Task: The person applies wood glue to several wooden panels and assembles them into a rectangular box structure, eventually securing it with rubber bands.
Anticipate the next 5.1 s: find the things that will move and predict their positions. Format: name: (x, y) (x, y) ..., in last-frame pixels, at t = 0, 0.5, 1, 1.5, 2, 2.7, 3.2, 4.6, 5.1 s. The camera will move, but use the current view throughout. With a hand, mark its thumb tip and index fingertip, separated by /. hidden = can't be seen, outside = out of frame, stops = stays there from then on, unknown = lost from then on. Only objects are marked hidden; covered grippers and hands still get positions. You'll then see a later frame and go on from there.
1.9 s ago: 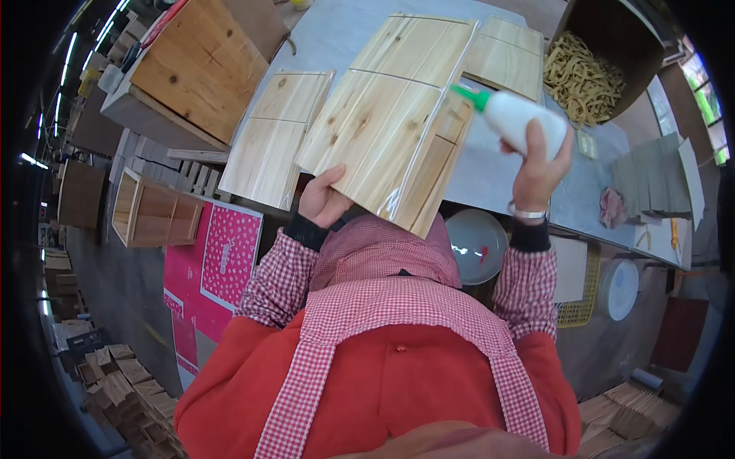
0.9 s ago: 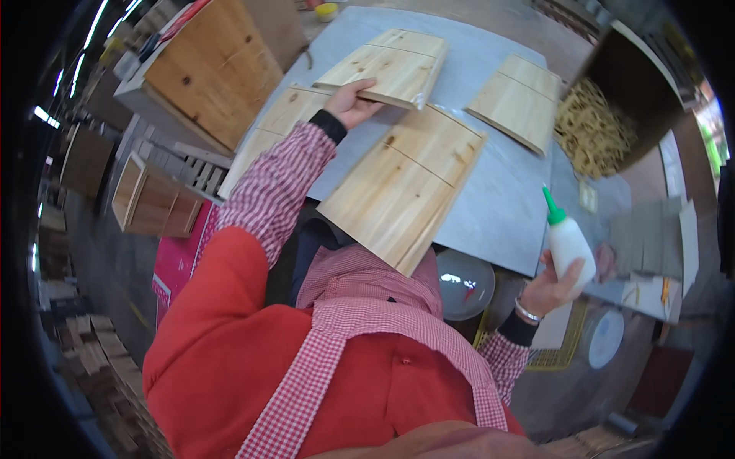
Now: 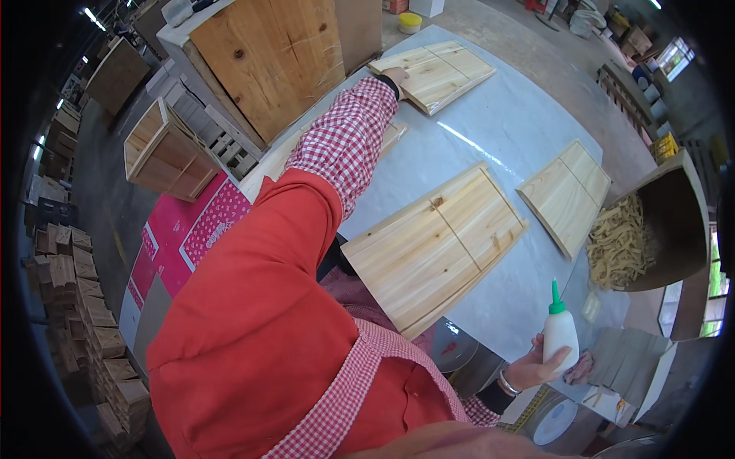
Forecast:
white glue bottle with green nozzle: (560, 337) (553, 326) (534, 269) (515, 218) (551, 275) (485, 270) (494, 284) (569, 282) (508, 367)
grooved wooden panel: (436, 247) (434, 250) (433, 261) (429, 267) (432, 266) (435, 260) (437, 263) (442, 259) (438, 240)
left hand: (412, 75)/(408, 70) (374, 274)/(372, 281) (386, 310)/(395, 309) (386, 315)/(399, 309) (386, 312)/(399, 306) (399, 306)/(411, 302) (399, 308)/(412, 301) (384, 306)/(403, 293) (389, 278)/(413, 268)
right hand: (571, 348)/(566, 335) (571, 335)/(562, 316) (547, 256)/(555, 256) (515, 205)/(533, 202) (554, 262)/(572, 257) (488, 254)/(509, 243) (494, 268)/(517, 257) (575, 265)/(582, 268) (521, 344)/(537, 331)

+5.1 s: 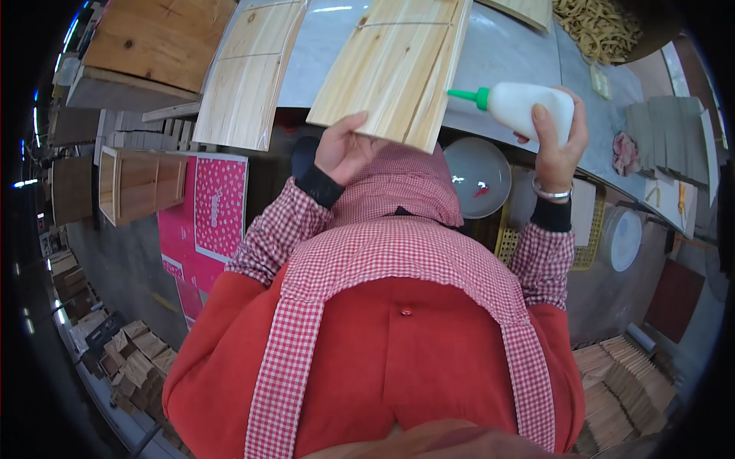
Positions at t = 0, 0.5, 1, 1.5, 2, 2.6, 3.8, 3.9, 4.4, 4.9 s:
white glue bottle with green nozzle: (528, 110) (506, 125) (555, 41) (567, 70) (608, 117) stops
grooved wooden panel: (393, 63) (378, 52) (395, 70) (389, 59) (388, 40) (387, 28) (291, 12) (275, 26) (330, 23) (348, 22)
grooved wooden panel: (519, 9) (519, 9) (519, 9) (519, 9) (519, 9) (519, 9) (470, 20) (451, 65) (437, 66) (435, 68)
left hand: (358, 115)/(380, 97) (350, 95)/(372, 81) (348, 142)/(370, 123) (341, 135)/(357, 112) (340, 111)/(357, 91) (339, 99)/(356, 81) (241, 94)/(258, 60) (249, 104)/(259, 72) (327, 97)/(320, 74) (341, 115)/(338, 98)
right hand: (536, 106)/(547, 91) (514, 120)/(530, 99) (559, 39)/(570, 43) (570, 72)/(580, 77) (595, 121)/(614, 133) (623, 145)/(628, 151) (499, 58)/(473, 19) (454, 132)/(435, 93) (429, 144)/(418, 105) (413, 147)/(411, 113)

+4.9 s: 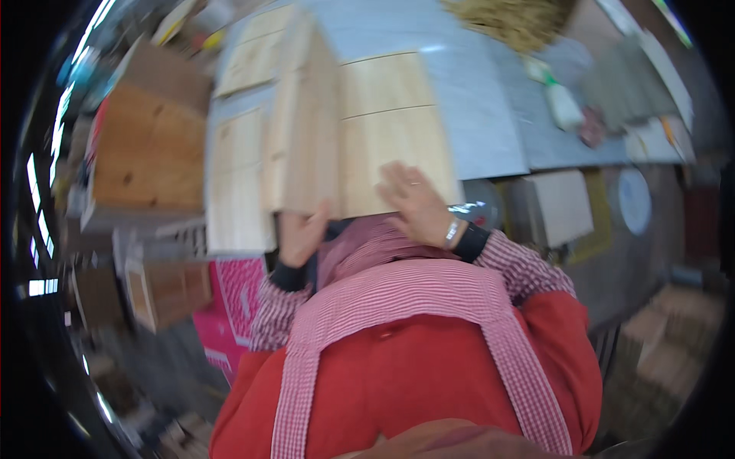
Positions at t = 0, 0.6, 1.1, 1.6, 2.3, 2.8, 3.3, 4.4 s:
thin grey square board: (667, 75) (667, 75) (663, 75) (578, 41) (387, 39) (365, 28) (367, 27) (374, 28)
right hand: (395, 212)/(383, 185) (582, 120)/(586, 122) (660, 91)/(659, 84) (635, 0)/outside (408, 20)/(402, 5) (401, 14)/(388, 4) (397, 8)/(385, 1) (399, 8)/(386, 1)

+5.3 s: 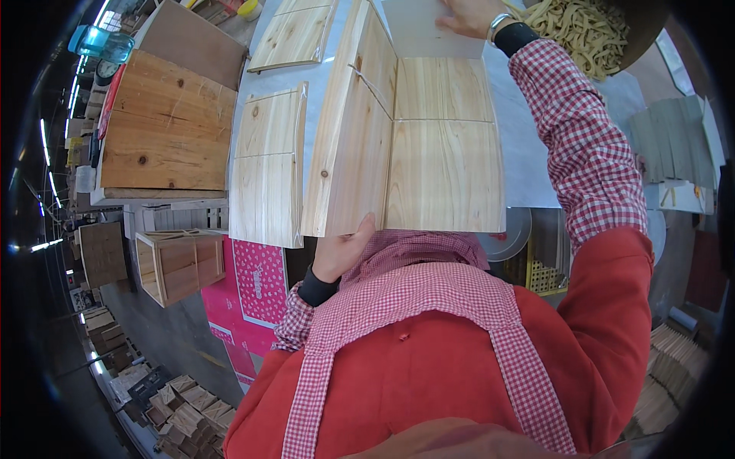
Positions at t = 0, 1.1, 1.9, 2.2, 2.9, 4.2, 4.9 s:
grooved wooden panel: (355, 124) (359, 117) (350, 113) (336, 110) (344, 112) (359, 129) (356, 119)
thin beige square board: (589, 236) (589, 236) (589, 236) (589, 236) (585, 235) (438, 85) (428, 83)
left hand: (370, 220)/(366, 208) (375, 224)/(368, 211) (364, 214)/(361, 202) (360, 197)/(346, 175) (360, 201)/(347, 176) (357, 147)/(353, 87) (358, 152)/(350, 85)
right hand: (443, 20)/(450, 5) (439, 17)/(441, 7) (430, 11)/(430, 1) (551, 90)/(564, 77) (582, 270)/(577, 279) (483, 71)/(484, 64) (448, 68)/(465, 55)

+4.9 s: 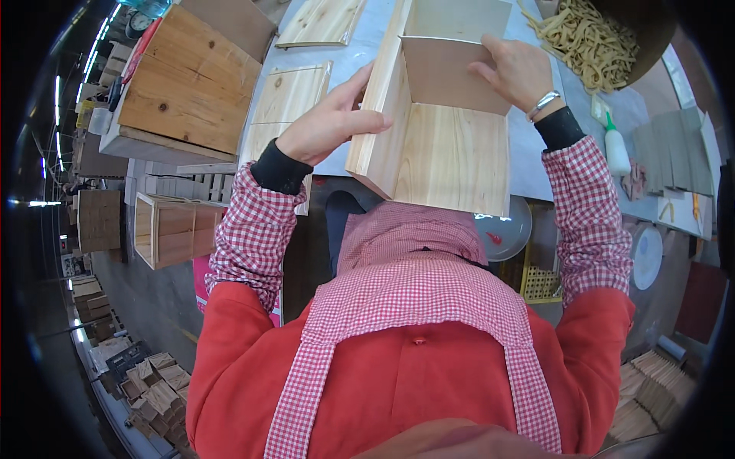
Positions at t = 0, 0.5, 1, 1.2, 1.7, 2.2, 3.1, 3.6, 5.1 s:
grooved wooden panel: (322, 20) (322, 20) (332, 12) (336, 8) outside (636, 61) (559, 121) (545, 125) (533, 108)
grooved wooden panel: (385, 98) (388, 99) (404, 89) (404, 89) (404, 89) (404, 89) (371, 86) (366, 87) (371, 99)
left hand: (391, 120)/(387, 62) (392, 117)/(391, 66) (301, 28)/(308, 32) (309, 22)/(314, 28) outside (512, 126)/(524, 130) outside outside outside
right hand: (476, 63)/(493, 54) (473, 65)/(488, 50) (572, 133)/(582, 112) (577, 172)/(587, 155) (499, 77)/(520, 39) (621, 108)/(634, 84) (558, 185)/(560, 177) (542, 200)/(552, 175) (527, 204)/(542, 171)

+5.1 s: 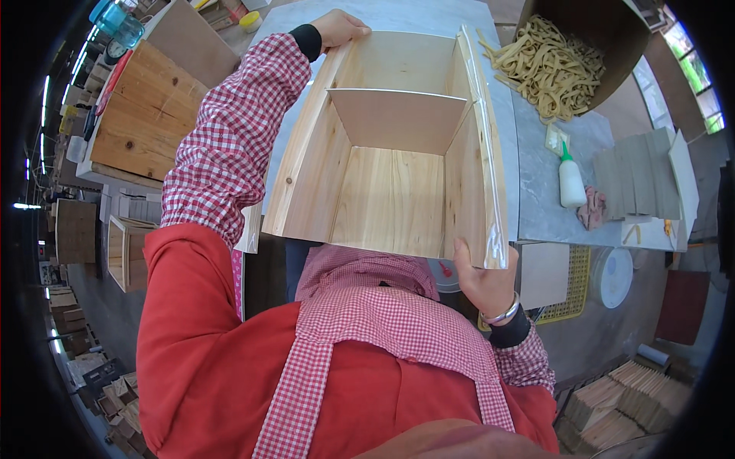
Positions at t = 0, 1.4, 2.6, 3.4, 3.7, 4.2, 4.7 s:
grooved wooden panel: (473, 149) (473, 164) (472, 171) (469, 167) (469, 163) (487, 152) (486, 160)
grooved wooden panel: (316, 143) (309, 176) (309, 176) (309, 176) (309, 176) (338, 147) (339, 150)
left hand: (370, 32)/(368, 33) (389, 77)/(377, 69) (387, 93)/(381, 90) (389, 97)/(386, 92) (379, 43)/(377, 28) (382, 23)/(383, 39) (381, 27)/(381, 40)
right hand: (461, 247)/(477, 214) (465, 237)/(473, 226) (464, 238)/(487, 210) (460, 238)/(472, 216) (466, 264)/(471, 230) (488, 54)/(473, 69) (483, 51)/(468, 65)

